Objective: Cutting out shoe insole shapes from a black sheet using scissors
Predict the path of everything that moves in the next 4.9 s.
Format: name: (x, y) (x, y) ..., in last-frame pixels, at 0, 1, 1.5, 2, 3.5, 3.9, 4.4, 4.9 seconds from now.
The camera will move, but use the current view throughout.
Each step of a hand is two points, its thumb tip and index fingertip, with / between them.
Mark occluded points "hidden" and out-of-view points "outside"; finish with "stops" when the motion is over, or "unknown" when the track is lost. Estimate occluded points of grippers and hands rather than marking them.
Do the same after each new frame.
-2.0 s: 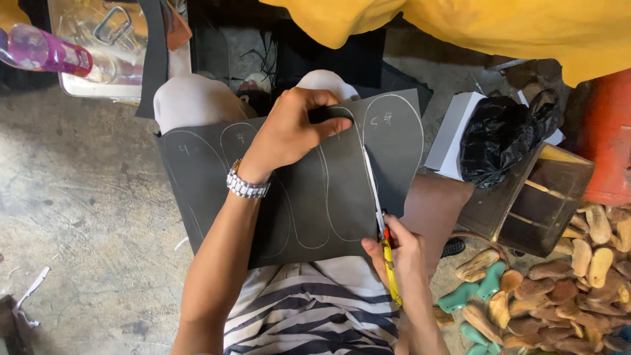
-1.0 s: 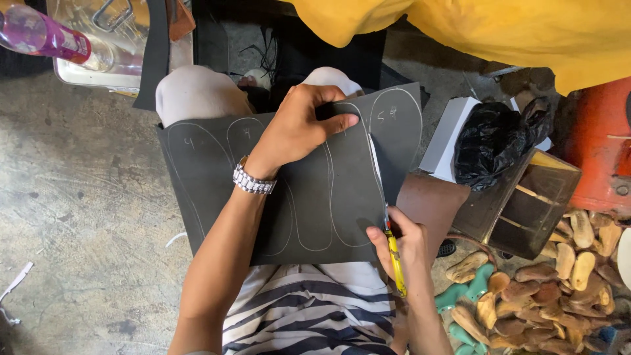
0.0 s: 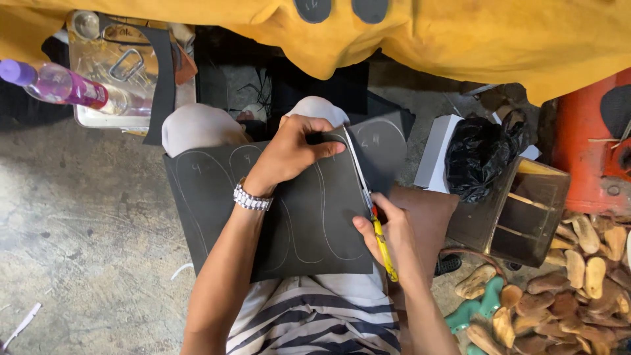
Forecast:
scissors with yellow and red handles: (371, 205) (472, 271) (378, 258) (362, 276) (359, 279) stops
black sheet with traced insole outlines: (278, 209) (258, 210) stops
black insole piece: (381, 156) (398, 171) (322, 274) (279, 273) (281, 277) (280, 281) (285, 285) (286, 289)
left hand: (341, 146)/(338, 145) (396, 142)/(385, 151) (332, 280)/(328, 263) (290, 258)/(278, 282) (302, 265)/(291, 288) (304, 270)/(300, 284) (311, 276)/(270, 307) (307, 265)/(267, 300)
right hand: (351, 218)/(364, 199) (439, 283)/(434, 256) (349, 268)/(362, 261) (351, 325)/(348, 270) (343, 324)/(349, 275) (342, 327)/(344, 273) (342, 327)/(345, 270) (340, 324)/(342, 266)

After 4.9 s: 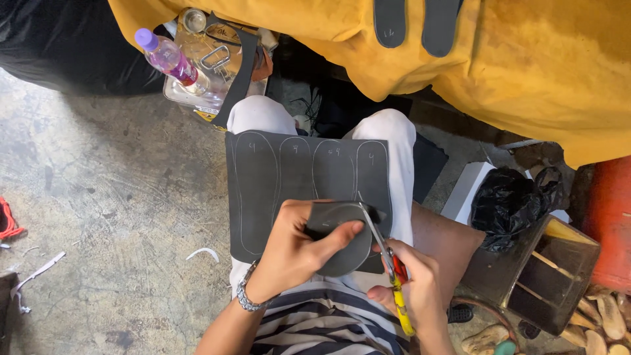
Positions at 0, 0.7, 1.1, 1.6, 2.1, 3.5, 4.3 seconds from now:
black insole piece: (340, 239) (341, 242) (340, 256) (311, 239) (298, 243) (288, 233) (289, 201)
left hand: (361, 224)/(323, 244) (366, 236)/(356, 245) (332, 254)/(337, 247) (357, 264)/(367, 254) (350, 227)/(367, 254) (359, 232)/(353, 259) (355, 223)/(357, 241)
right hand: (371, 295)/(375, 253) (372, 295)/(381, 249) (371, 285)/(381, 249) (364, 284)/(372, 255) (366, 285)/(372, 254) (368, 292)/(368, 256) (367, 290)/(375, 256)

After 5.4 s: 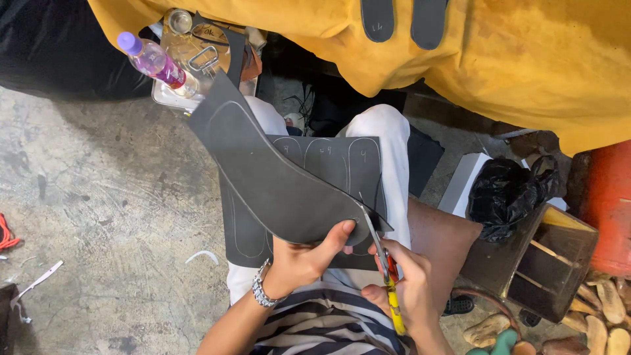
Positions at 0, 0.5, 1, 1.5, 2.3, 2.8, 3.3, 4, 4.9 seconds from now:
black insole piece: (274, 179) (288, 169) (294, 168) (304, 171) (306, 165) (313, 169) (317, 170) (313, 171) (320, 176)
left hand: (350, 223)/(345, 246) (355, 225)/(342, 251) (353, 223)/(337, 253) (351, 226)/(340, 236) (345, 216)/(334, 229) (345, 214)/(334, 227) (347, 220)/(333, 229) (326, 200)/(306, 228) (334, 209)/(318, 231)

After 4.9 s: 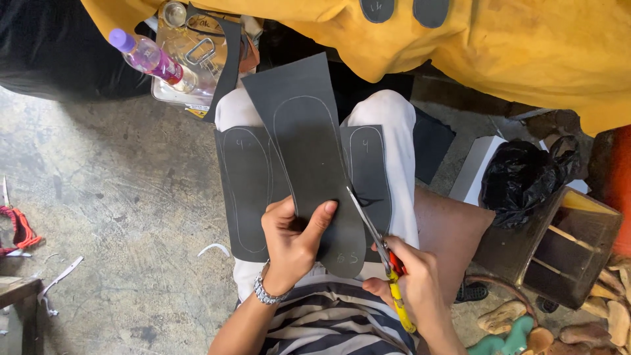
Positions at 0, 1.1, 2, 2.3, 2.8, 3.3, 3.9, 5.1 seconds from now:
scissors with yellow and red handles: (383, 252) (378, 251) (376, 249) (377, 247) (381, 247) (384, 242) stops
black insole piece: (315, 170) (312, 177) (314, 180) (318, 183) (327, 185) (342, 183) (342, 189) (347, 193)
left hand: (331, 203)/(315, 227) (336, 209)/(312, 235) (341, 211)/(316, 236) (344, 212)/(318, 237) (350, 214)/(341, 229) (337, 170)/(316, 197) (341, 180)/(304, 211) (345, 192)/(339, 206)
right hand: (359, 285)/(376, 252) (349, 281)/(367, 248) (351, 281)/(367, 249) (354, 277)/(368, 248) (358, 269)/(369, 242) (357, 262)/(377, 239) (358, 265)/(376, 232) (363, 263)/(378, 232)

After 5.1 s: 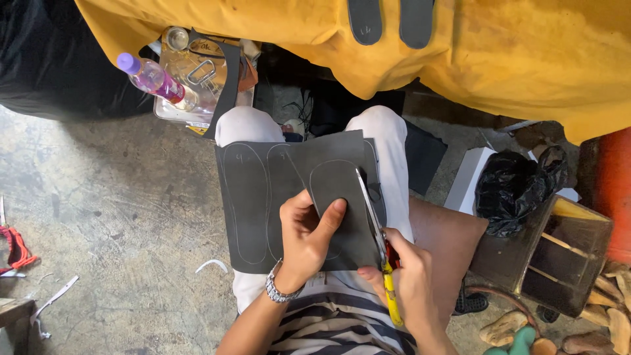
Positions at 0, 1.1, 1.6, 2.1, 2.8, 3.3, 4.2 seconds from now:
scissors with yellow and red handles: (381, 245) (377, 248) (382, 248) (382, 251) (385, 254) (384, 255) (370, 265)
black insole piece: (343, 202) (340, 215) (342, 220) (339, 226) (337, 236) (332, 240) (308, 254)
left hand: (341, 201)/(336, 214) (345, 205)/(324, 229) (355, 204)/(328, 230) (355, 213)/(329, 232) (356, 225)/(334, 242) (353, 231)/(324, 245) (345, 233)/(358, 260)
right hand: (361, 270)/(374, 241) (359, 280)/(372, 243) (363, 282)/(374, 241) (363, 287)/(373, 242) (369, 294)/(378, 245) (365, 294)/(375, 240) (353, 299)/(357, 253)

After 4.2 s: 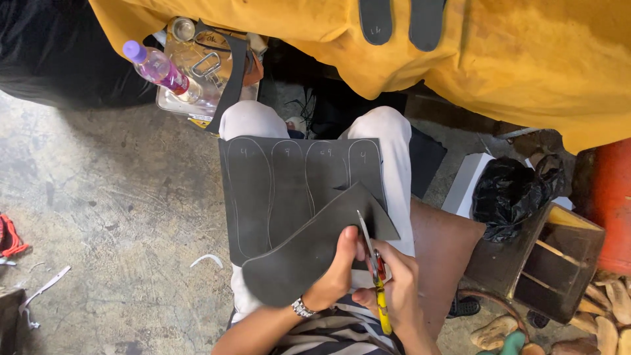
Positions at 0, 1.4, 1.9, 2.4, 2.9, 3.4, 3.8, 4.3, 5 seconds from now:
scissors with yellow and red handles: (374, 264) (385, 265) (385, 261) (384, 262) (385, 259) stops
black insole piece: (311, 251) (281, 257) (292, 235) (288, 229) (277, 218) (281, 207) (294, 174) (292, 180) (303, 170)
left hand: (349, 232)/(360, 259) (360, 224)/(343, 254) (364, 248)/(354, 246) (361, 228)/(354, 261) (362, 231)/(353, 243) (364, 232)/(354, 247) (363, 218)/(348, 256) (364, 223)/(351, 256) (355, 226)/(350, 230)
right hand: (357, 298)/(360, 252) (369, 298)/(368, 254) (372, 298)/(371, 258) (371, 300)/(371, 263) (371, 292)/(374, 262) (372, 291)/(375, 257) (370, 291)/(375, 259) (372, 295)/(372, 254) (372, 291)/(380, 261)

